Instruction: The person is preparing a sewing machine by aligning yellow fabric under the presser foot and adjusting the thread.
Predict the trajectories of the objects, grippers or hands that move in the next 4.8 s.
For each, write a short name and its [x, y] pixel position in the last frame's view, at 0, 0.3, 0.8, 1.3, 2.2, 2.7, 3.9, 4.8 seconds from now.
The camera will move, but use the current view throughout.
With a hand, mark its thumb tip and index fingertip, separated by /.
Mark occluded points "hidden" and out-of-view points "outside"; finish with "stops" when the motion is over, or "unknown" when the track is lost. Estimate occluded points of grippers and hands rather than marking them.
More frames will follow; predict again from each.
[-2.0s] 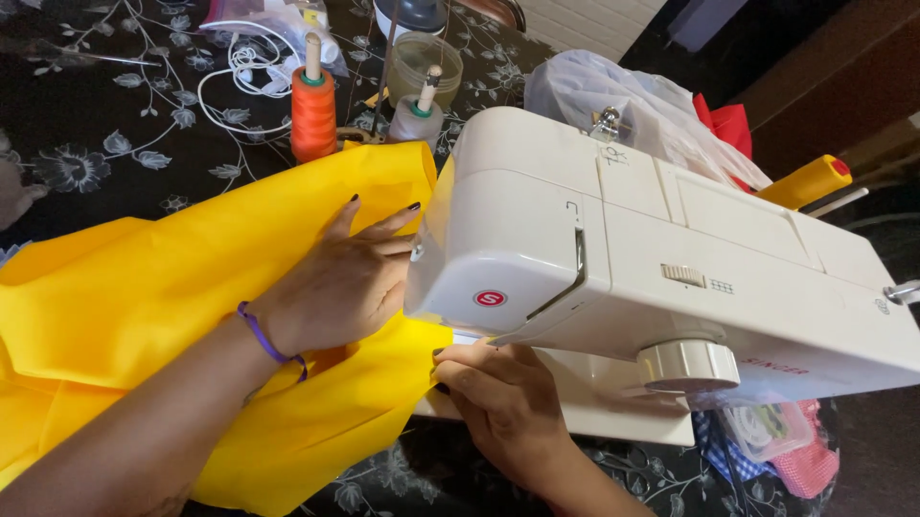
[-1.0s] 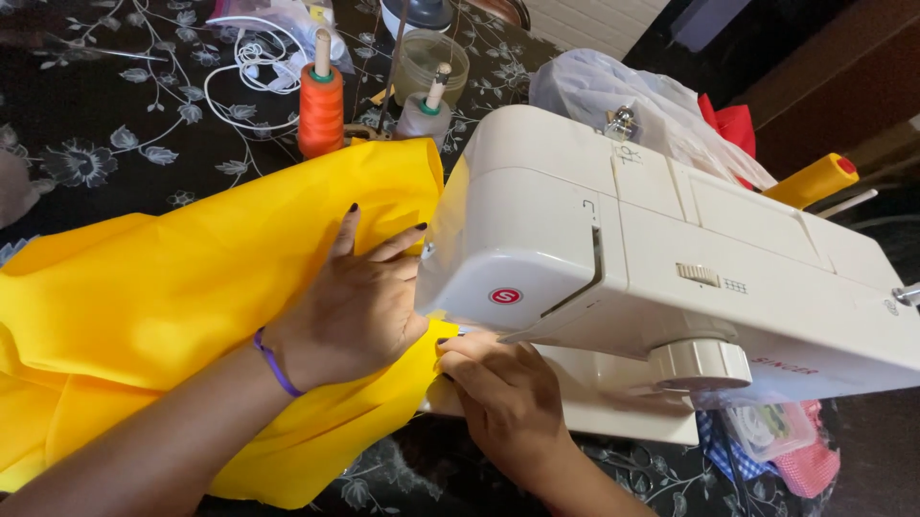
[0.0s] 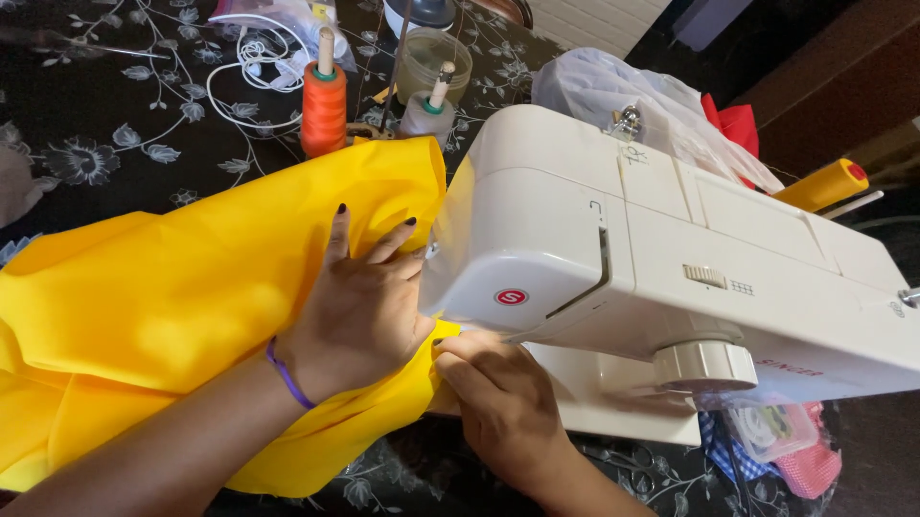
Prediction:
left hand: [426, 317]/[421, 272] [429, 314]/[425, 260] [429, 335]/[430, 267] [433, 331]/[422, 311] [439, 326]/[429, 270] [436, 326]/[429, 252] [428, 331]/[433, 285] [436, 345]/[433, 271]
right hand: [462, 363]/[440, 364] [466, 366]/[442, 360] [466, 376]/[442, 357] [465, 373]/[441, 354] [471, 364]/[438, 347] [469, 364]/[441, 346] [468, 366]/[445, 348] [484, 366]/[459, 363]

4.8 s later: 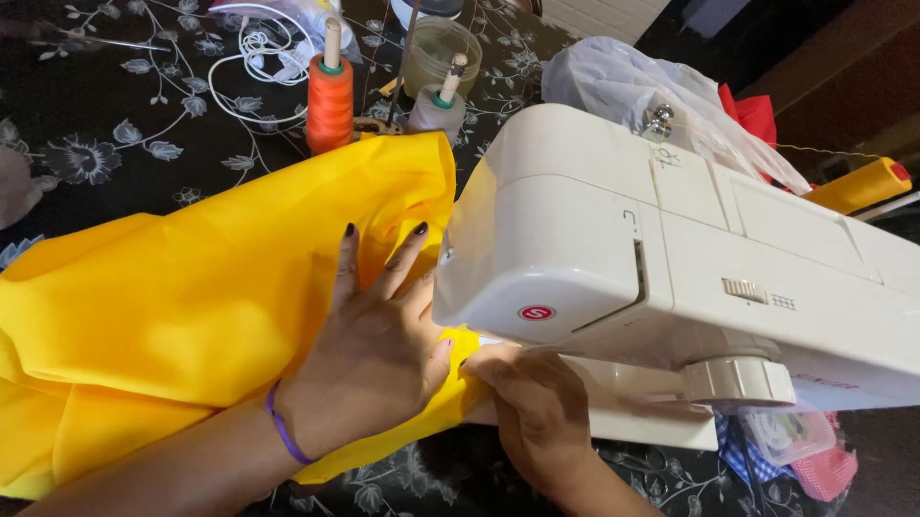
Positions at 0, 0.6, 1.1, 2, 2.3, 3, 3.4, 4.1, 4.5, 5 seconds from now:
left hand: [448, 348]/[445, 272] [454, 351]/[440, 324] [456, 355]/[446, 313] [453, 354]/[440, 284] [447, 346]/[433, 285] [439, 330]/[423, 294] [438, 325]/[421, 292] [425, 341]/[399, 347] [440, 328]/[412, 320] [437, 322]/[415, 308]
right hand: [498, 369]/[471, 366] [491, 372]/[460, 362] [489, 374]/[462, 362] [497, 366]/[466, 356] [502, 365]/[468, 357] [494, 362]/[466, 355] [488, 363]/[465, 350] stops

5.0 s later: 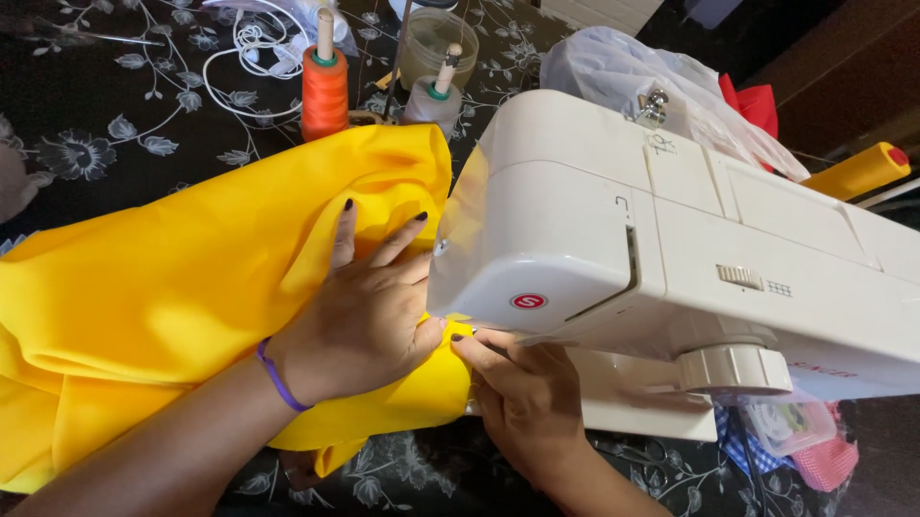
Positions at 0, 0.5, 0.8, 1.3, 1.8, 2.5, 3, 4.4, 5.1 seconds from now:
left hand: [433, 318]/[411, 304] [428, 313]/[411, 299] [427, 309]/[399, 311] [433, 314]/[410, 294] [414, 330]/[406, 333] [431, 315]/[414, 301] [426, 312]/[410, 298] [444, 312]/[439, 249] [428, 323]/[408, 335]

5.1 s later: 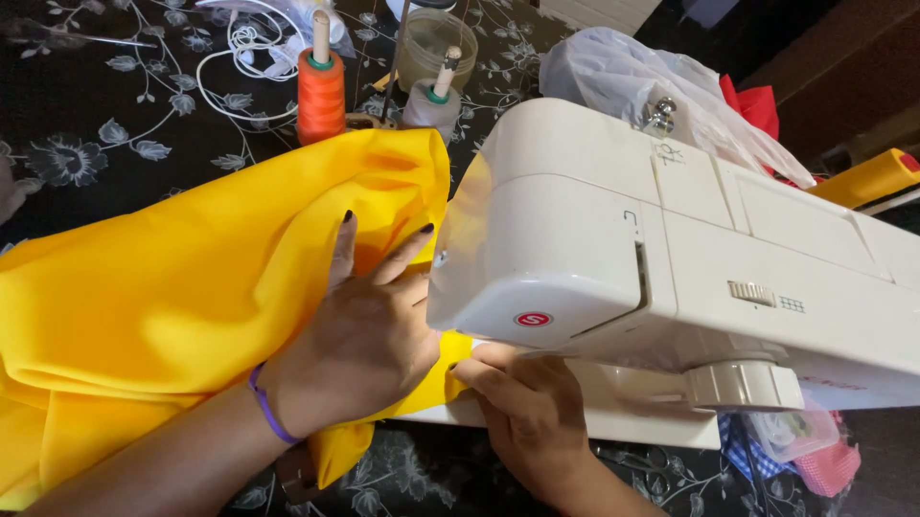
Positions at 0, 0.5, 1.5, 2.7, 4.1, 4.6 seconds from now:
left hand: [427, 332]/[407, 344] [431, 327]/[414, 320] [424, 317]/[409, 310] [419, 313]/[405, 325] [417, 294]/[401, 311] [412, 279]/[394, 293]
right hand: [483, 372]/[459, 370] [488, 370]/[458, 370] [485, 366]/[460, 358] [460, 372]/[457, 349] [452, 372]/[459, 342] [453, 375]/[458, 331]

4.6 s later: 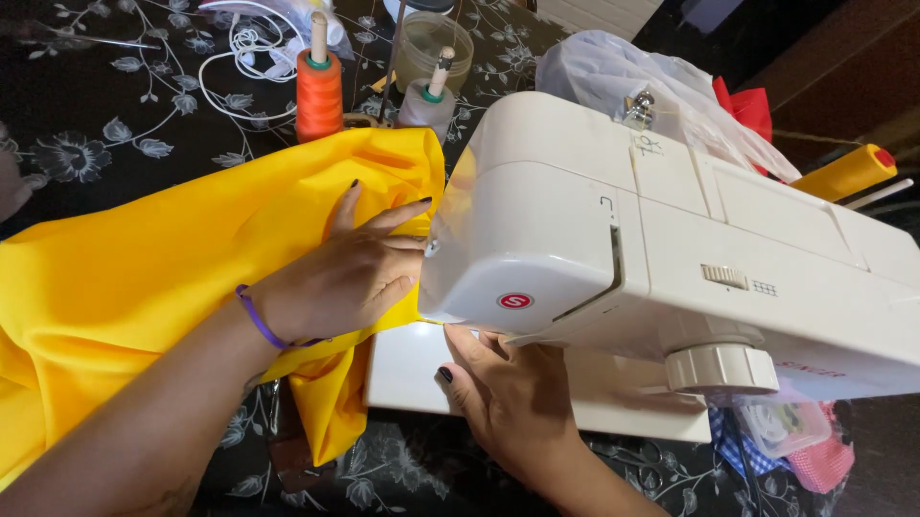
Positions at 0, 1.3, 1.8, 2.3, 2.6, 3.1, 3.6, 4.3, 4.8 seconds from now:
yellow fabric: [216, 277] [216, 259] [216, 259] [213, 261] [208, 263] [192, 284] [174, 327] [193, 358] [182, 353]
left hand: [407, 275]/[390, 289] [404, 243]/[401, 262] [407, 252]/[391, 268] [406, 248]/[394, 265] [403, 246]/[422, 251] [405, 294]/[425, 257] [403, 411]/[388, 359] [421, 436]/[410, 448] [398, 314]/[396, 284]
right hand: [446, 370]/[451, 327] [660, 407]/[670, 405] [666, 411]/[679, 407] [668, 405]/[683, 406] [624, 424]/[652, 429] [536, 301]/[540, 281] [546, 289]/[552, 255] [537, 309]/[535, 315] [506, 297]/[499, 300]

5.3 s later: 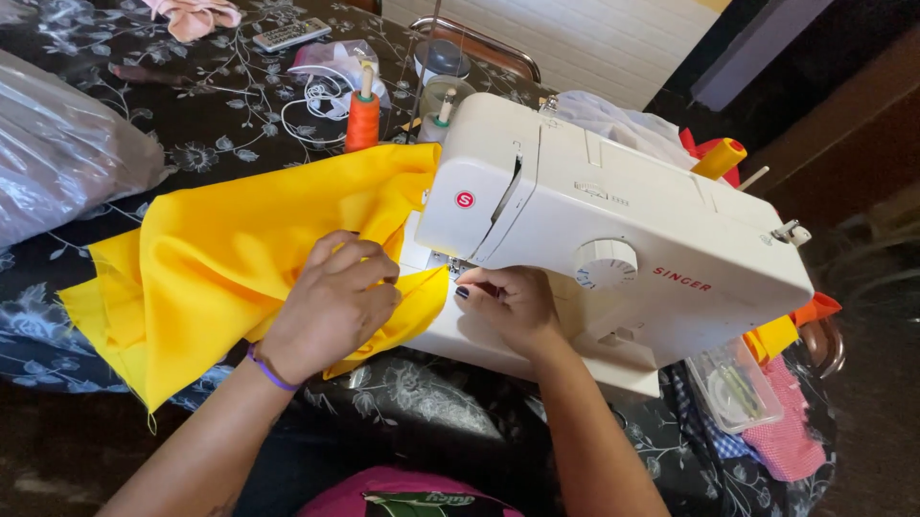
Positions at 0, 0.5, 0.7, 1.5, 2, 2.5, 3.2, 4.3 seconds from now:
yellow fabric: [256, 256] [256, 246] [254, 259] [261, 252] [269, 246] [258, 257] [272, 300] [284, 284]
left hand: [402, 293]/[389, 298] [428, 293]/[409, 296] [377, 257]/[343, 251] [125, 170]/[141, 157] [357, 335]/[336, 323] [307, 331]/[331, 323] [472, 440]/[439, 410] [432, 303]/[437, 289]
right hand: [471, 283]/[461, 283] [450, 290]/[437, 291] [458, 287]/[438, 286] [459, 291]/[446, 284] [464, 287]/[448, 275] [464, 286]/[459, 284] [453, 292]/[463, 289] [514, 261]/[503, 275]

